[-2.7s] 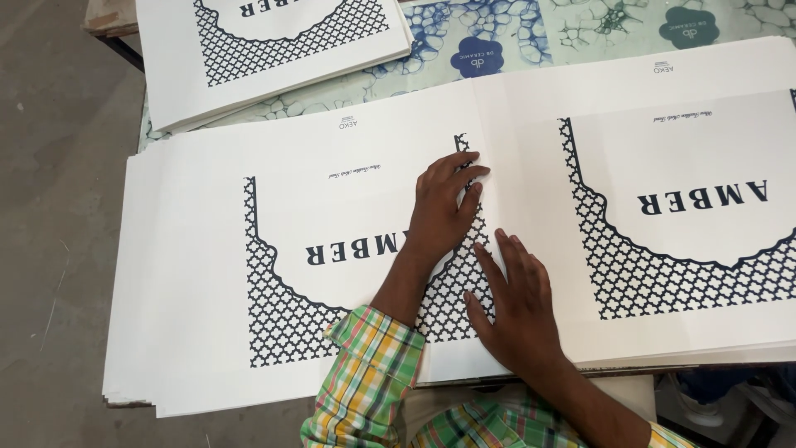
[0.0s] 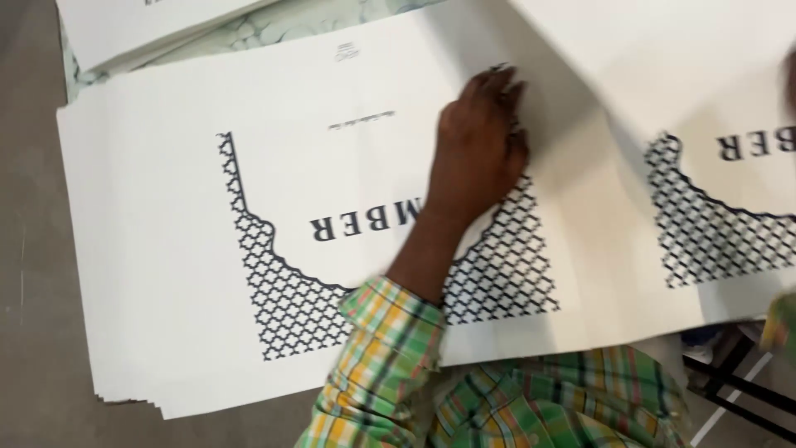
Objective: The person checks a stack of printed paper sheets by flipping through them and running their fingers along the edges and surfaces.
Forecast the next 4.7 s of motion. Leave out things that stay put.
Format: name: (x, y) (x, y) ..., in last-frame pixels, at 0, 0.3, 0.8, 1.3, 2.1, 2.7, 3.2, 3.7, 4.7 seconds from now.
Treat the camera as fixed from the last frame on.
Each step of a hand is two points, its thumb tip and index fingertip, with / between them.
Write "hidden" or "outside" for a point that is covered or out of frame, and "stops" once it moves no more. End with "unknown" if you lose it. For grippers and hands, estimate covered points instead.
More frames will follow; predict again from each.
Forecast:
white paper sheet printed with AMBER and a lattice pattern: (703, 50) (783, 118) outside (795, 144) (790, 152) (785, 160) (771, 161) (790, 195) (791, 187)
left hand: (517, 131)/(519, 81) (502, 137)/(512, 87) (500, 110)/(504, 79) (520, 120)/(530, 67) (520, 118)/(516, 72) (518, 119)/(505, 75) (516, 124)/(504, 80) (521, 123)/(508, 85) (526, 119)/(511, 97)
right hand: outside/(766, 50) (784, 267)/(786, 224) (747, 318)/(721, 273) (733, 314)/(709, 268) (716, 319)/(696, 276) (701, 323)/(681, 287) (709, 328)/(669, 331) (576, 385)/(575, 342) (579, 385)/(575, 354)

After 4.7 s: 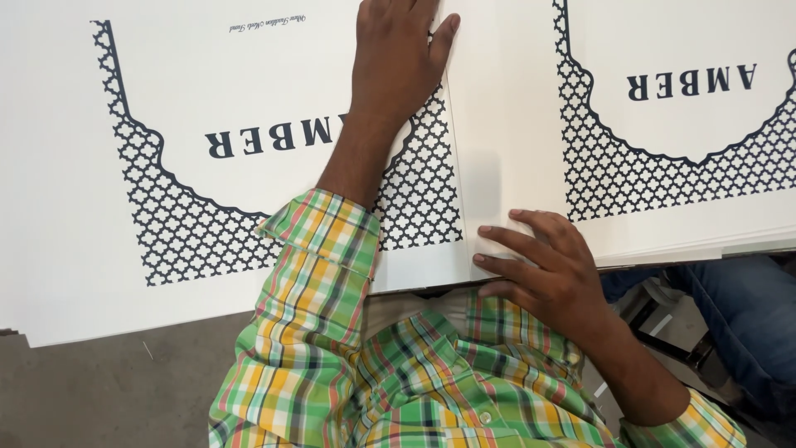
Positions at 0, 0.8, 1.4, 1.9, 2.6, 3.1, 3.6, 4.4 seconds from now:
left hand: (453, 22)/outside (447, 26)/outside outside (450, 189)/(444, 120) (466, 281)/(420, 216) (465, 276)/(418, 211) (468, 284)/(420, 210) (471, 51)/(462, 12)
right hand: (484, 290)/(481, 259) (481, 274)/(475, 241) (482, 277)/(475, 241) (486, 260)/(474, 237) outside (424, 85)/outside (445, 275)/(473, 168) (463, 288)/(462, 174)

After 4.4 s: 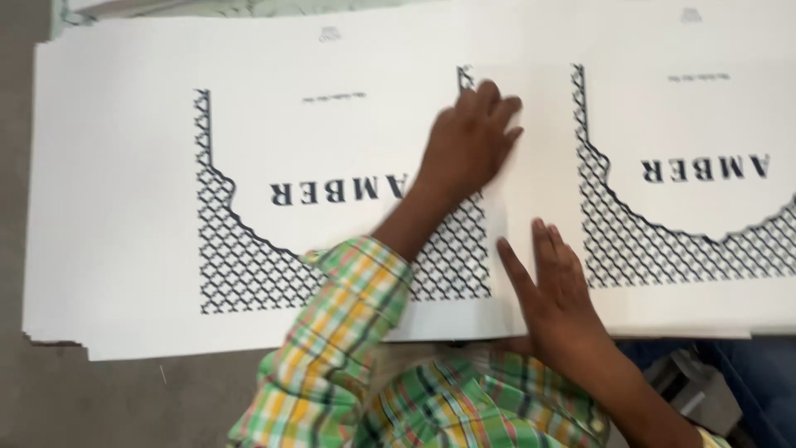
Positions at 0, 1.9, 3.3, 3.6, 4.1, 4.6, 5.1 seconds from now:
left hand: (514, 135)/(509, 104) (470, 86)/(468, 71) (272, 307)/(219, 286) (269, 304)/(215, 283) (349, 286)/(328, 252) (518, 136)/(515, 93) (508, 132)/(507, 87)

